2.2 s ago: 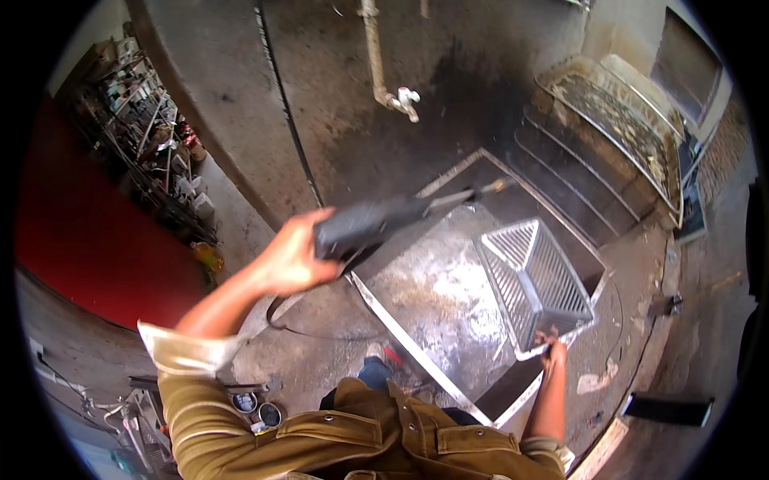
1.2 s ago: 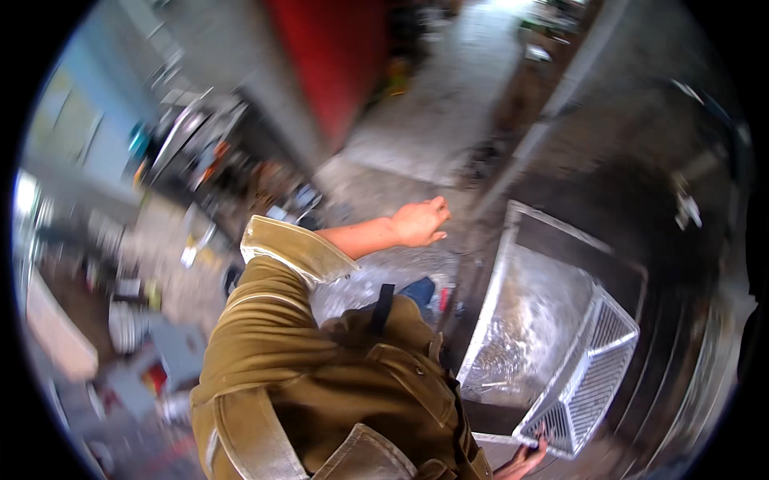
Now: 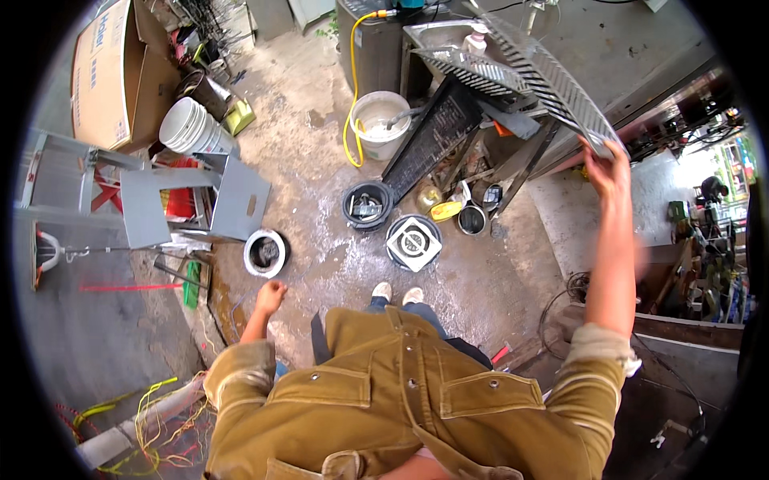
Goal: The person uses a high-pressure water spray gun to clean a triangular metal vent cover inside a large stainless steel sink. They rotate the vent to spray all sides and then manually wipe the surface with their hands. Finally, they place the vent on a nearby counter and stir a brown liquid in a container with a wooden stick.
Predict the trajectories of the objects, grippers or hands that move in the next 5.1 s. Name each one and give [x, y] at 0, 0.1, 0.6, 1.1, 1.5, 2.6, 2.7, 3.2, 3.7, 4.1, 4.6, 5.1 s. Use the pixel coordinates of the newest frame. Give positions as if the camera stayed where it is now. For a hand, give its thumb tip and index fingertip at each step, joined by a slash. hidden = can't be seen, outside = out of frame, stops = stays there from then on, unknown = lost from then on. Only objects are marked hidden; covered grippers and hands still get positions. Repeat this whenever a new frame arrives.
slotted metal vent cover: [547, 78] [538, 65] [498, 70] [483, 60] [483, 60] [483, 60] [483, 60] [483, 60] [483, 60] [483, 60] hidden hidden
left hand: [290, 287]/[287, 290] [286, 298]/[284, 301] [269, 320]/[267, 324] [246, 160]/[245, 162] [300, 46]/[298, 42] outside outside [434, 31]/[444, 26] [414, 148]/[426, 143] [470, 262]/[482, 257] [506, 470]/[515, 471] [504, 467]/[511, 464]
right hand: [608, 141]/[600, 135] [590, 108]/[581, 108] [546, 70]/[535, 81] [571, 116]/[568, 119] [546, 198]/[540, 198] [326, 286]/[323, 280] [313, 294]/[311, 288] [238, 316]/[243, 315] [227, 380]/[229, 382] [243, 432]/[245, 433] [231, 413]/[232, 413] outside

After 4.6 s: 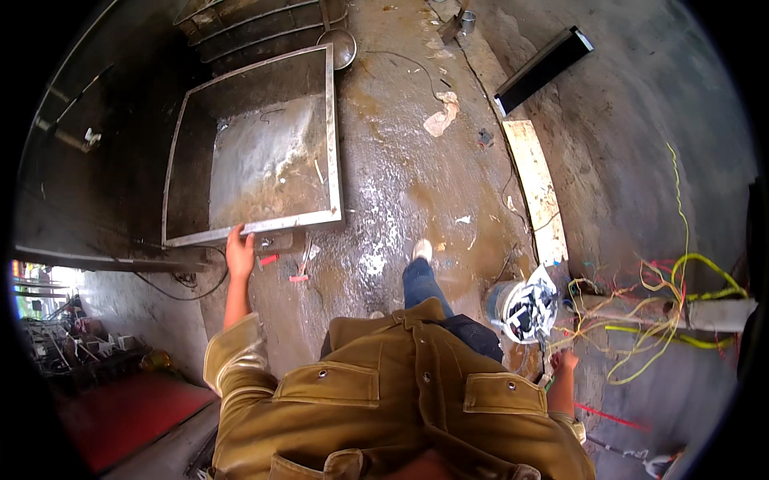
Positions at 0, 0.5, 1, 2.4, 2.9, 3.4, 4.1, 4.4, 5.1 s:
wooden-handled shovel: [454, 24] [454, 24] [454, 24] outside outside outside outside outside outside
left hand: [256, 237]/[247, 225] [276, 186]/[268, 184] [340, 31]/[336, 30] outside outside outside outside outside outside
right hand: [566, 347]/[565, 348] [550, 102]/[551, 103] [511, 0]/outside outside outside outside outside outside outside

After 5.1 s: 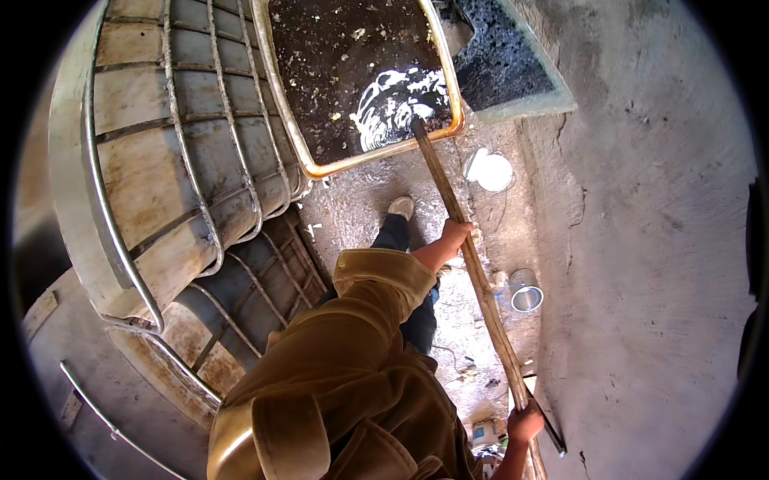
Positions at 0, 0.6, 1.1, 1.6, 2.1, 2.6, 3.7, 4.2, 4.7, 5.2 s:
wooden-handled shovel: [478, 278] [454, 267] [420, 244] [483, 272] [511, 271] [461, 260] [450, 263] [434, 268] [425, 264] [443, 270]
left hand: [471, 226]/[467, 228] [451, 224]/[445, 221] [409, 199]/[405, 198] [472, 232]/[465, 239] [479, 193]/[477, 201] [457, 220]/[447, 223] [449, 230]/[447, 232] [439, 241]/[434, 237] [437, 255]/[431, 249] [453, 257]/[448, 256]
right hand: [519, 412]/[527, 409] [493, 376]/[497, 374] [465, 332]/[469, 329] [563, 406]/[571, 400] [617, 435]/[616, 439] [522, 404]/[528, 400] [496, 410]/[502, 406] [475, 398]/[480, 398] [469, 386]/[473, 385] [497, 412]/[500, 411]

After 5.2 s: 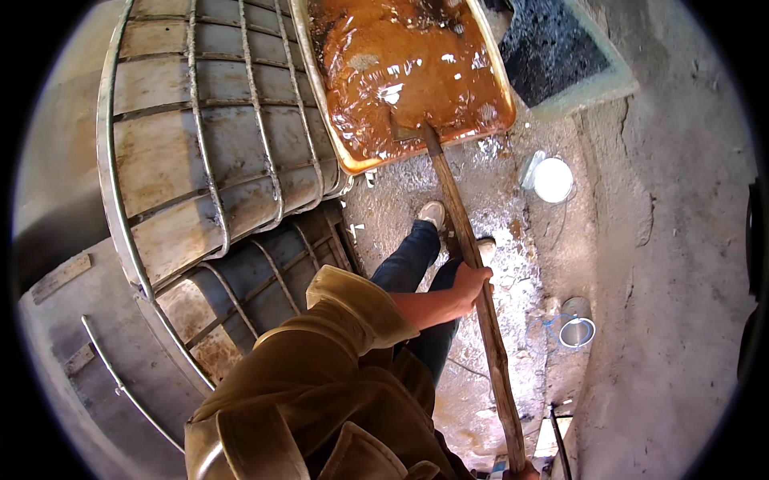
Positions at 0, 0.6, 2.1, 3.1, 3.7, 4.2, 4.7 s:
wooden-handled shovel: [479, 286] [470, 246] [455, 222] [455, 226] [458, 222] [469, 227] [484, 224]
long grey metal strip: hidden hidden [356, 33] [353, 36] [345, 34] [300, 129] [327, 278]
left hand: [492, 271]/[486, 269] [474, 209]/[470, 210] [352, 76]/[343, 66] [353, 52]/[340, 54] [325, 48]/[335, 54] [256, 190]/[295, 186] [289, 311]/[301, 312]
right hand: [509, 461]/[513, 460] [495, 384]/[499, 383] [488, 367]/[497, 368] [489, 373]/[499, 369] [491, 376]/[500, 371] [493, 366]/[502, 363] [502, 359]/[510, 356]

